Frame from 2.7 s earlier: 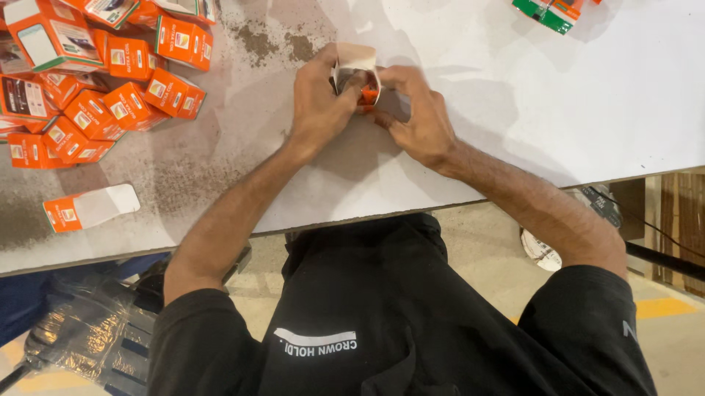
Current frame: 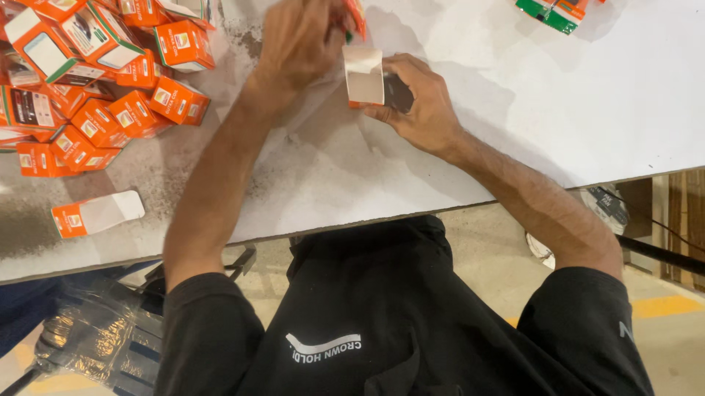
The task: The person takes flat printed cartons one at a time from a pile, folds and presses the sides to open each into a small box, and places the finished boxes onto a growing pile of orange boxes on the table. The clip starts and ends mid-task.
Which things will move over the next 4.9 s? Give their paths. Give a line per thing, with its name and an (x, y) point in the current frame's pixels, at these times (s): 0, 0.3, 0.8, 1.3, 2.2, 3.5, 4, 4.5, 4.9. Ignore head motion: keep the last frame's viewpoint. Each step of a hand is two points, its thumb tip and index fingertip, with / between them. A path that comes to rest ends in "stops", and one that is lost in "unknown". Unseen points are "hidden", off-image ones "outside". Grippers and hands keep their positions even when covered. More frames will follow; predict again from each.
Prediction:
small orange carton: hidden hidden hidden hidden hidden hidden (398, 62) (375, 78) (368, 79)
orange and green plastic packet: hidden (307, 66) (364, 95) (365, 84) (360, 95) hidden hidden hidden hidden
orange and green plastic packet: hidden hidden hidden hidden hidden hidden hidden (334, 10) (374, 97)
right hand: (364, 116)/(374, 70) (365, 121)/(373, 74) (371, 114)/(372, 72) (367, 118)/(376, 66) (370, 113)/(369, 92) (352, 120)/(374, 46) (384, 90)/(408, 32) (377, 106)/(386, 58) (380, 112)/(376, 70)

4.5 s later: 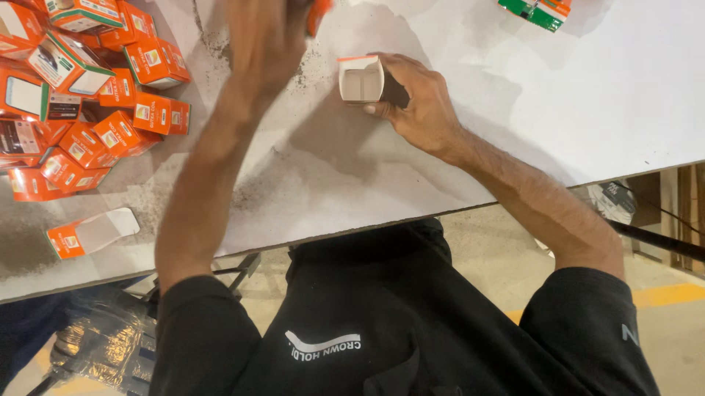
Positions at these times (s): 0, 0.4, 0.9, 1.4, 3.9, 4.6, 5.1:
small orange carton: hidden hidden hidden hidden (373, 66) (354, 74) (346, 75)
orange and green plastic packet: (315, 14) (360, 102) (354, 87) (347, 90) hidden hidden hidden
orange and green plastic packet: hidden hidden hidden hidden outside (363, 93) (343, 75)
left hand: outside/(309, 5) (355, 100)/(351, 84) (347, 85)/(331, 52) (331, 89)/(343, 72) outside (356, 97)/(356, 86) (345, 71)/(344, 60)
right hand: (365, 110)/(371, 60) (369, 115)/(362, 73) (360, 120)/(367, 61) (360, 115)/(352, 70) (371, 97)/(379, 45) (367, 114)/(358, 67) (360, 113)/(357, 71)

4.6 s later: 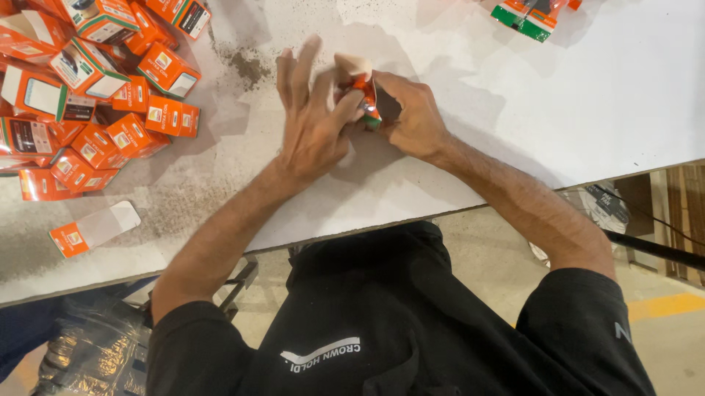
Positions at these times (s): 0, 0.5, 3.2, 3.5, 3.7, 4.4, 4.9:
orange and green plastic packet: (365, 101) (345, 85) hidden hidden hidden hidden hidden
orange and green plastic packet: hidden hidden (321, 9) (355, 109) (358, 98) (354, 88) (348, 93)
left hand: (357, 105)/(358, 95) (347, 81)/(346, 71) outside (348, 118)/(347, 115) (364, 119)/(354, 86) (341, 75)/(347, 70) (347, 92)/(351, 87)
right hand: (368, 122)/(360, 77) (361, 121)/(359, 81) (371, 116)/(374, 70) (374, 122)/(371, 76) (374, 123)/(372, 72) (365, 120)/(369, 72) (369, 120)/(358, 91)

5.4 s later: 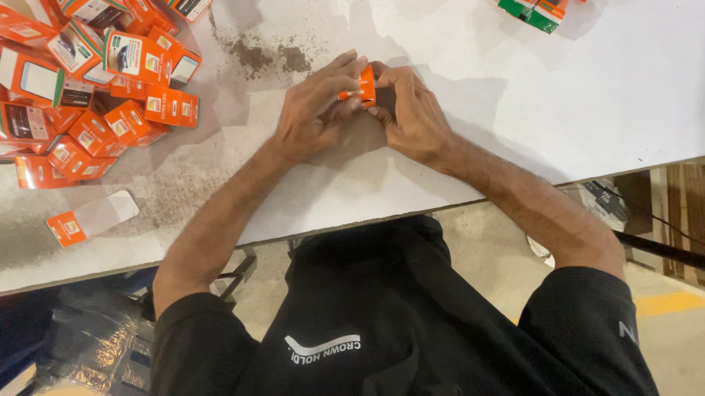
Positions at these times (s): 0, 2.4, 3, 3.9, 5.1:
small orange carton: hidden (359, 76) (360, 81) (363, 93) (353, 92)
orange and green plastic packet: hidden hidden (316, 13) (336, 100) (350, 95)
right hand: (374, 110)/(383, 81) (357, 107)/(370, 58) (359, 111)/(370, 58) (363, 129)/(371, 81) (367, 126)/(372, 73)

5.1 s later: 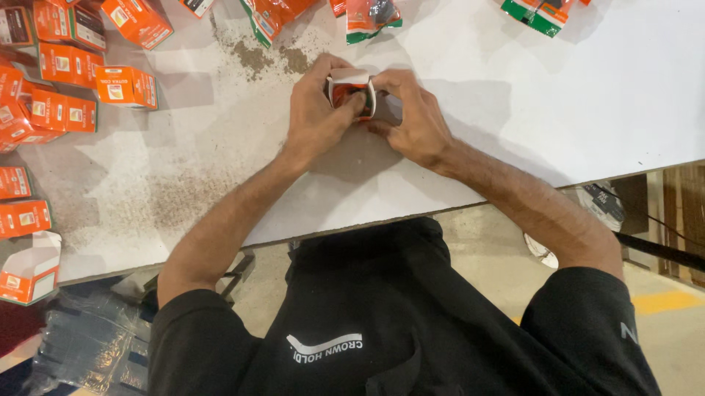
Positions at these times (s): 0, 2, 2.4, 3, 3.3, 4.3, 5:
small orange carton: hidden (372, 76) (360, 87) (353, 89) (355, 93) (360, 97) hidden
orange and green plastic packet: (275, 15) (275, 15) (297, 21) (358, 107) (356, 95) hidden hidden
left hand: (359, 100)/(342, 71) (323, 53)/(330, 42) (288, 34)/(284, 11) (352, 110)/(354, 92) (350, 88)/(352, 68) (358, 123)/(356, 97) (176, 56)/(156, 31)
right hand: (367, 128)/(372, 76) (361, 114)/(376, 52) (364, 119)/(374, 68) (367, 127)/(373, 83) (364, 125)/(379, 75) (373, 119)/(386, 91) (352, 135)/(365, 62)

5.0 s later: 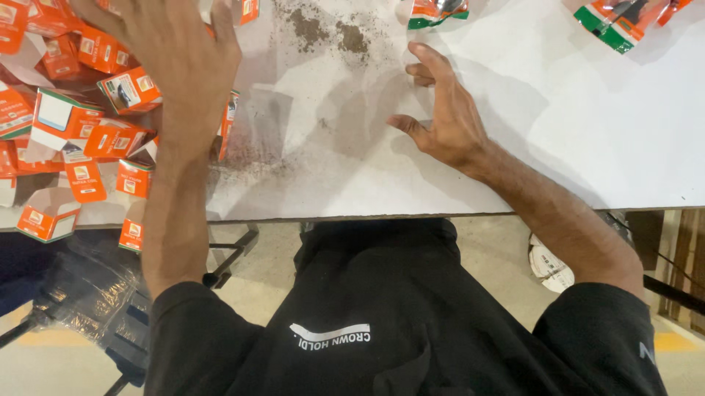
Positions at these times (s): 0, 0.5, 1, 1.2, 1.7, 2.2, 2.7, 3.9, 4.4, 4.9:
small orange carton: hidden (428, 70) (427, 73) (416, 93) (403, 89) (400, 80) (403, 87) hidden hidden hidden
small orange carton: hidden hidden hidden hidden hidden hidden hidden (271, 20) (419, 79) (415, 71)
orange and green plastic packet: (436, 11) (436, 11) outside (390, 86) (408, 94) (399, 85) (400, 88) hidden hidden hidden
left hand: (228, 15)/outside (424, 42)/(442, 14) outside (388, 104)/(374, 99) (403, 115)/(419, 81) (413, 80)/(415, 63) (393, 68)/(400, 77) (305, 65)/(308, 34) (408, 58)/(423, 40) unknown
right hand: (389, 124)/(420, 50) (416, 100)/(439, 53) (420, 108)/(438, 57) (403, 119)/(414, 77) (406, 120)/(412, 77) (401, 119)/(430, 62) (406, 116)/(407, 89) (393, 120)/(431, 51) (443, 76)/(436, 32) (408, 110)/(427, 59)

